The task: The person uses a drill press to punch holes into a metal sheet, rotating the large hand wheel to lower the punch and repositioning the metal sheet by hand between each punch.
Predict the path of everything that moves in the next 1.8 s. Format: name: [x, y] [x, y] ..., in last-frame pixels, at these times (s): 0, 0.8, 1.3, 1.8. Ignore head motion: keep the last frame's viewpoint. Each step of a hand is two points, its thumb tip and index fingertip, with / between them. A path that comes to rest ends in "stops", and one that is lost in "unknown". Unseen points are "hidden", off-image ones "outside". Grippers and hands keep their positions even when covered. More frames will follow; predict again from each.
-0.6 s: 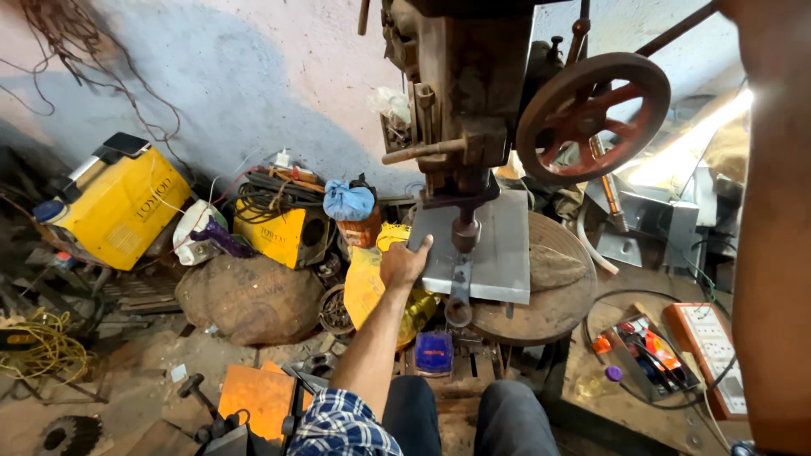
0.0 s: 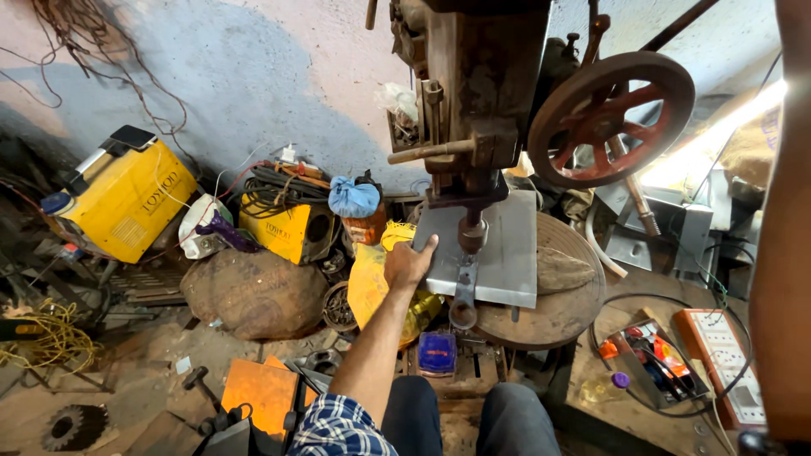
drill press feed lever with metal spokes: [678, 27] [616, 33] [658, 185] [661, 185]
right hand: outside/[744, 26] [780, 73]/[754, 100] [724, 199]/[696, 215] [711, 192]/[698, 209]

